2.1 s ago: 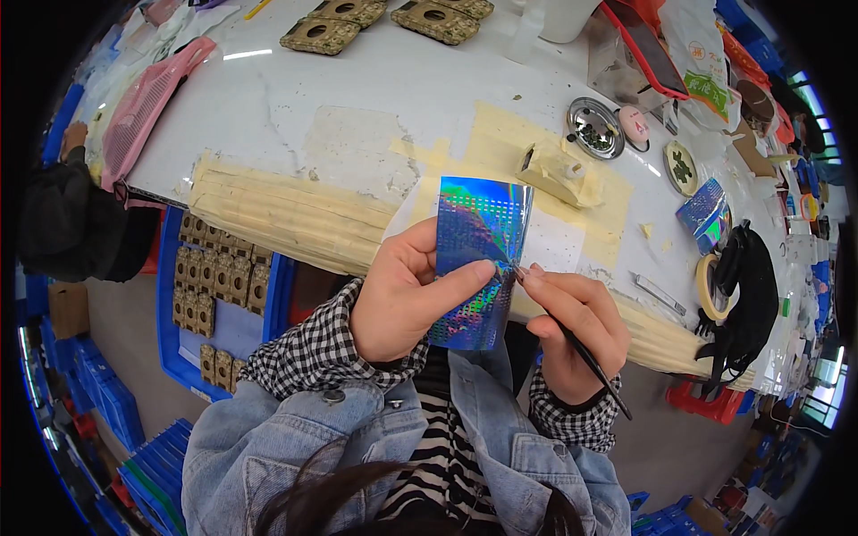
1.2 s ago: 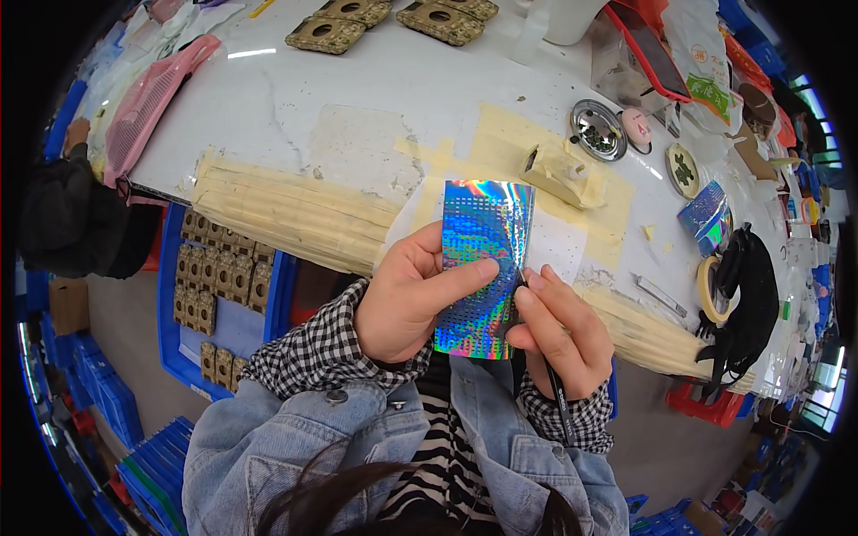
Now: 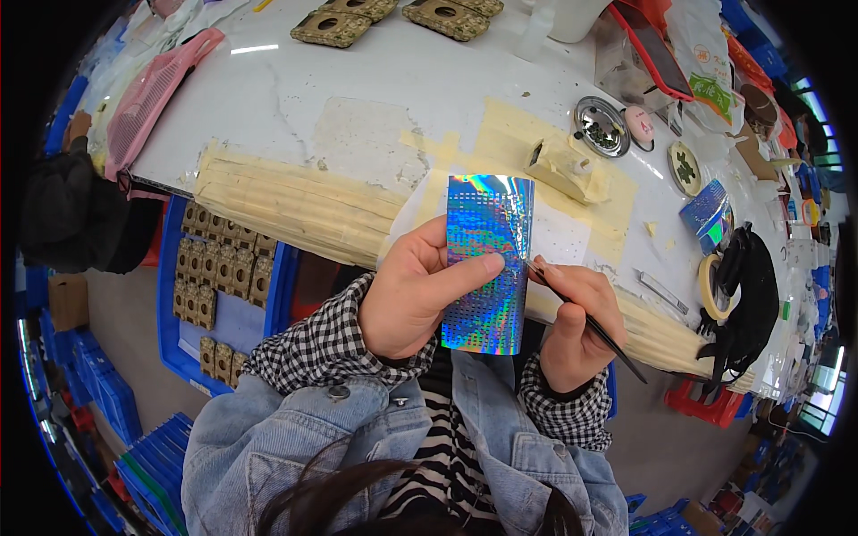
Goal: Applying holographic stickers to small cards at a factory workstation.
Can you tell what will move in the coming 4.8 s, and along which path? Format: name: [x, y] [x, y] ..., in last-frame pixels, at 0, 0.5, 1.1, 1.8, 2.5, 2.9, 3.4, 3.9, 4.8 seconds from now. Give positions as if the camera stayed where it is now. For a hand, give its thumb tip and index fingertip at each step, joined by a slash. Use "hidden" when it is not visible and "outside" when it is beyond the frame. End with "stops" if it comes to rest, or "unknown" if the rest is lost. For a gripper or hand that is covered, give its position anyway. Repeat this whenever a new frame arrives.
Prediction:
black tweezers: [590, 320] [595, 311] [597, 291] [598, 289] [592, 346] [558, 354] [558, 354] [592, 318] [590, 344]
left hand: [494, 260]/[506, 232] [495, 262]/[505, 233] [494, 260]/[505, 226] [493, 260]/[503, 226] [488, 256]/[500, 220] [492, 263]/[501, 225] [491, 264]/[501, 226] [494, 262]/[502, 227] [483, 252]/[498, 214]
right hand: [557, 305]/[549, 269] [581, 293]/[551, 268] [599, 279]/[560, 258] [603, 278]/[562, 258] [541, 337]/[557, 288] [505, 327]/[528, 285] [511, 323]/[531, 282] [576, 300]/[550, 269] [545, 334]/[558, 283]

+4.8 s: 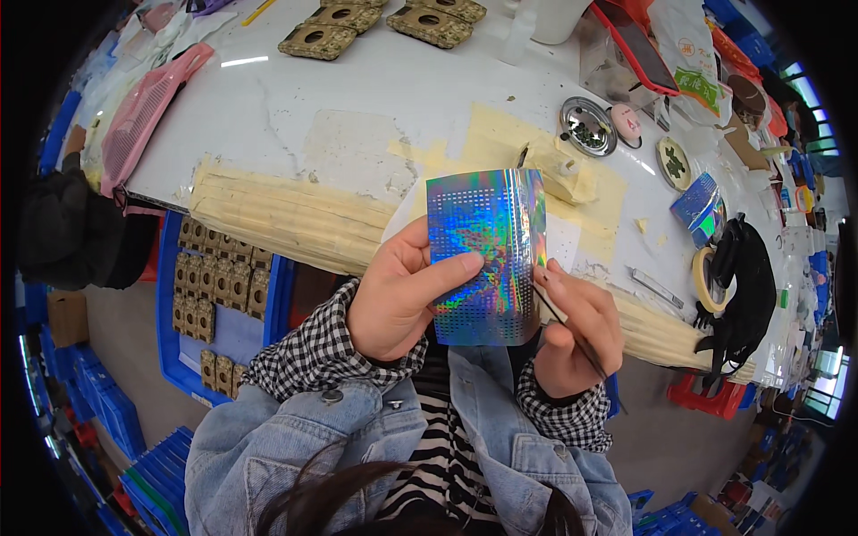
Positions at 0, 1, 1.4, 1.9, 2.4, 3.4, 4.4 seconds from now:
holographic sticker sheet: [484, 257] [478, 267] [486, 266] [461, 243] [426, 223] [451, 245] [488, 284]
black tweezers: [582, 343] [543, 366] [567, 361] [616, 293] [595, 300] [639, 317] [566, 372]
left hand: [473, 257]/[486, 219] [475, 269]/[491, 228] [478, 265]/[493, 228] [438, 242]/[454, 203] [392, 223]/[410, 183] [433, 240]/[450, 206] [495, 286]/[497, 237]
right hand: [536, 335]/[548, 284] [488, 339]/[506, 295] [516, 332]/[534, 290] [615, 276]/[576, 260] [569, 271]/[578, 244] [613, 284]/[620, 250] [510, 349]/[531, 310]

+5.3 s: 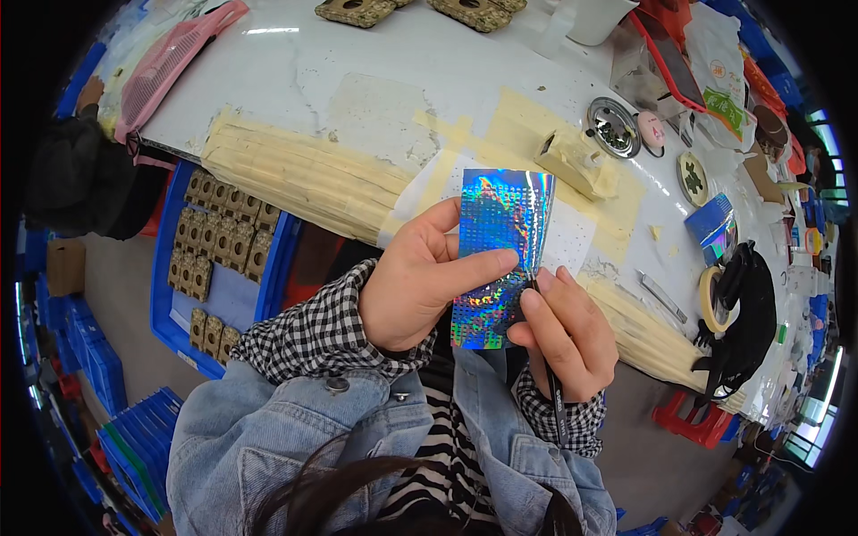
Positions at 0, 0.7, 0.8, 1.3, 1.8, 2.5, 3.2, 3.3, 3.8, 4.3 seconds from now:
holographic sticker sheet: [500, 257] [500, 256] [500, 255] [498, 252] [496, 249] [497, 211] [446, 84] stops
black tweezers: [550, 367] [552, 363] [551, 362] [563, 354] [561, 356] [633, 366] [704, 289] [702, 283] [700, 277] [698, 273]
right hand: [502, 326]/[525, 292] [504, 327]/[525, 290] [503, 328]/[525, 290] [511, 325]/[531, 282] [510, 323]/[529, 280] [578, 341]/[610, 289] [700, 268]/[697, 236] [701, 261]/[690, 231] [700, 259]/[680, 235] [697, 251]/[680, 228]

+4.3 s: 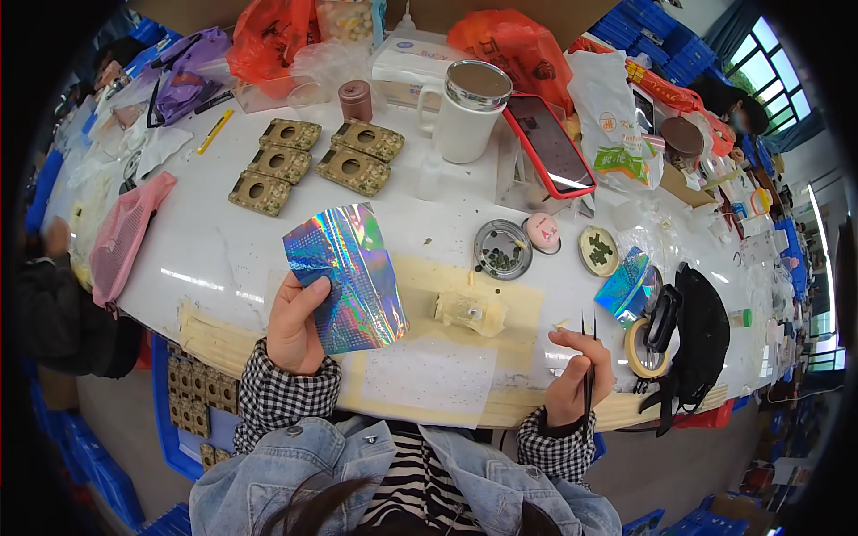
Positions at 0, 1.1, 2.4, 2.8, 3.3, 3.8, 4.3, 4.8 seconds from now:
holographic sticker sheet: [346, 279] [349, 281] hidden [350, 284] [351, 284] [352, 284] [362, 304] [374, 343]
black tweezers: [589, 371] [587, 371] [586, 372] [585, 372] [584, 371] [584, 370] [552, 405] [442, 450]
right hand: [580, 358]/[571, 330] [581, 355]/[572, 329] [584, 350]/[568, 332] [578, 351]/[570, 328] [578, 348]/[569, 329] [576, 347]/[567, 328] [546, 432]/[543, 353] [389, 445]/[402, 400]

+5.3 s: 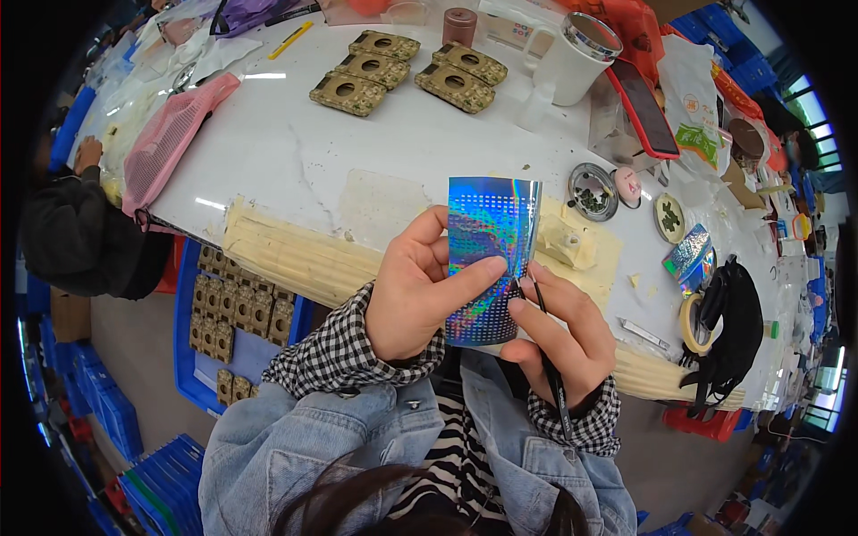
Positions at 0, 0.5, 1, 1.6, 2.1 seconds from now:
right hand: [489, 351]/[517, 304] [492, 354]/[519, 306] [490, 357]/[518, 303] [505, 311]/[521, 285] [505, 317]/[515, 292]

